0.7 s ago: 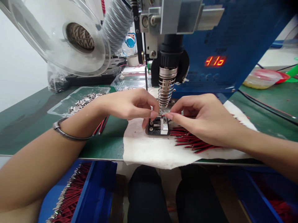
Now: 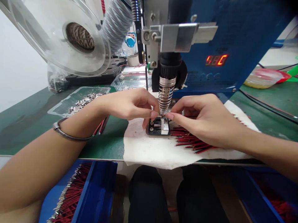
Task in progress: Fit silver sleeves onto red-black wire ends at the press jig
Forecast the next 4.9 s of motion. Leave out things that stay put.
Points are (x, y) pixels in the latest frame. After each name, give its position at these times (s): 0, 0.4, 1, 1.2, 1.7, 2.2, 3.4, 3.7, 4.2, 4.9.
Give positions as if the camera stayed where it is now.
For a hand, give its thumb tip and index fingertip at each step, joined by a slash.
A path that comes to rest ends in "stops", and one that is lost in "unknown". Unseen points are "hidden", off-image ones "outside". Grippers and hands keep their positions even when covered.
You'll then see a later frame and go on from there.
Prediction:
red-black wire: (165, 115) (165, 115) (165, 115) (165, 115) (165, 115) (165, 115) (175, 119) (175, 116) (175, 116) (176, 118)
left hand: (152, 118)/(149, 126) (152, 119)/(147, 126) (152, 119)/(147, 127) (153, 119)/(146, 129) (154, 119)/(148, 130) (154, 119)/(148, 130) (156, 131)/(148, 130) (156, 131)/(150, 130) (159, 127)/(147, 130) (158, 129)/(149, 130)
right hand: (164, 115)/(170, 123) (163, 115)/(171, 123) (165, 115)/(171, 124) (165, 115)/(170, 123) (163, 115)/(170, 123) (165, 114)/(170, 122) (169, 121)/(170, 121) (171, 117)/(171, 121) stops

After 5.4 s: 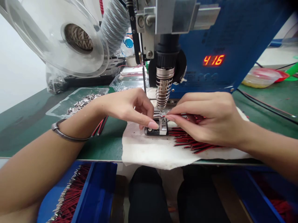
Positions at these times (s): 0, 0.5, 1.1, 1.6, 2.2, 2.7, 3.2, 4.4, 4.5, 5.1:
left hand: (156, 129)/(146, 131) (156, 126)/(145, 131) (153, 123)/(144, 131) (152, 120)/(145, 131) (151, 114)/(133, 106) (155, 121)/(138, 110) unknown
right hand: (169, 117)/(171, 125) (169, 117)/(167, 120) (170, 118)/(167, 122) (172, 116)/(164, 123) stops

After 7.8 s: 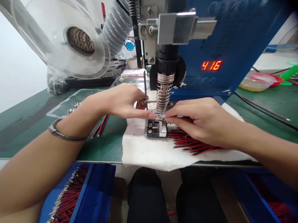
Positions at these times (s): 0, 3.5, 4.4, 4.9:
red-black wire: (177, 116) (176, 117) (172, 123) (170, 129)
silver sleeve: (158, 118) (157, 120) (157, 123) (157, 130)
left hand: (156, 117)/(143, 111) (144, 110)/(141, 110) (146, 111)/(140, 111) (146, 111)/(141, 110)
right hand: (170, 118)/(163, 125) (170, 118)/(164, 124) (170, 121)/(167, 131) (170, 128)/(170, 139)

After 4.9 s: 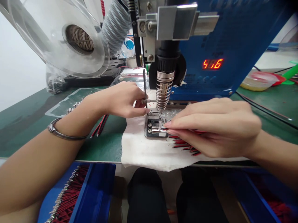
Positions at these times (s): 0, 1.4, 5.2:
red-black wire: (169, 129) (175, 126) (173, 114)
silver sleeve: (156, 130) (158, 131) (156, 113)
right hand: (170, 128)/(169, 139) (170, 124)/(174, 131) (173, 112)/(169, 118)

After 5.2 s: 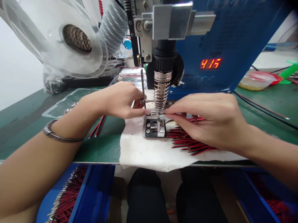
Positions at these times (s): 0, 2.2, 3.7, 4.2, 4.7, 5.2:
red-black wire: (171, 114) (164, 135) (212, 122) (185, 172) (101, 123) (101, 121)
silver sleeve: (155, 113) (155, 139) (199, 116) (166, 130) (112, 101) (112, 100)
right hand: (171, 112)/(167, 118) (171, 128)/(169, 143) (200, 122)/(214, 146) unknown

